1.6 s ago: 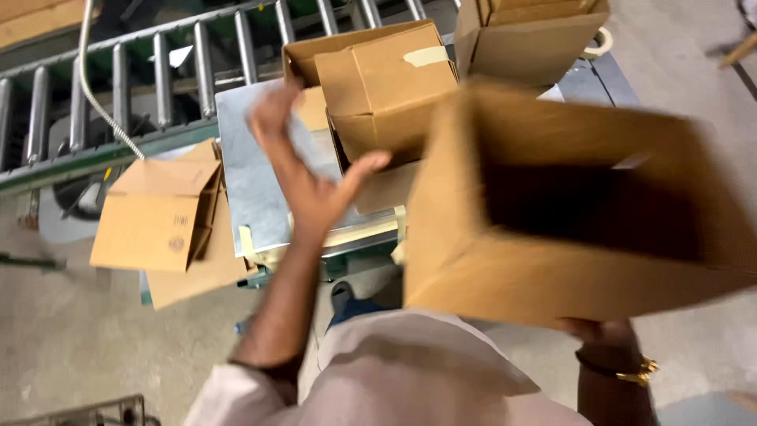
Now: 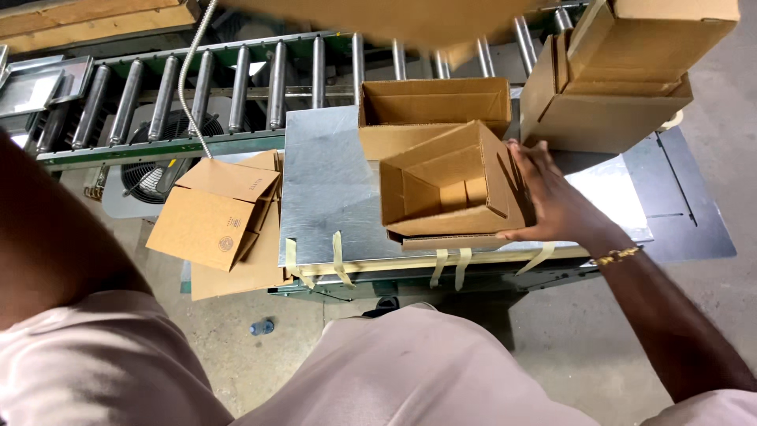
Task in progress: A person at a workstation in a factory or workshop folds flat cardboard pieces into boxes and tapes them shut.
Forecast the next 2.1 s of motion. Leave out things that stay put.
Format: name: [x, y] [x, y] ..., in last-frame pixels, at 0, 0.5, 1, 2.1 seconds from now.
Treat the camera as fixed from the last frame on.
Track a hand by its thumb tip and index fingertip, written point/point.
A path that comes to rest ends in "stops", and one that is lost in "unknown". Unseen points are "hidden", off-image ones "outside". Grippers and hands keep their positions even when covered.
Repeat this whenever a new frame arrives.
open cardboard box: [450, 183] [464, 209] [471, 218] [546, 175]
taped cardboard box: hidden hidden [461, 157] [569, 118]
wide open cardboard box: [455, 234] [455, 234] [455, 234] [555, 230]
right hand: [503, 244]/[512, 148] [512, 226]/[518, 165] [496, 237]/[520, 176] [570, 203]/[600, 192]

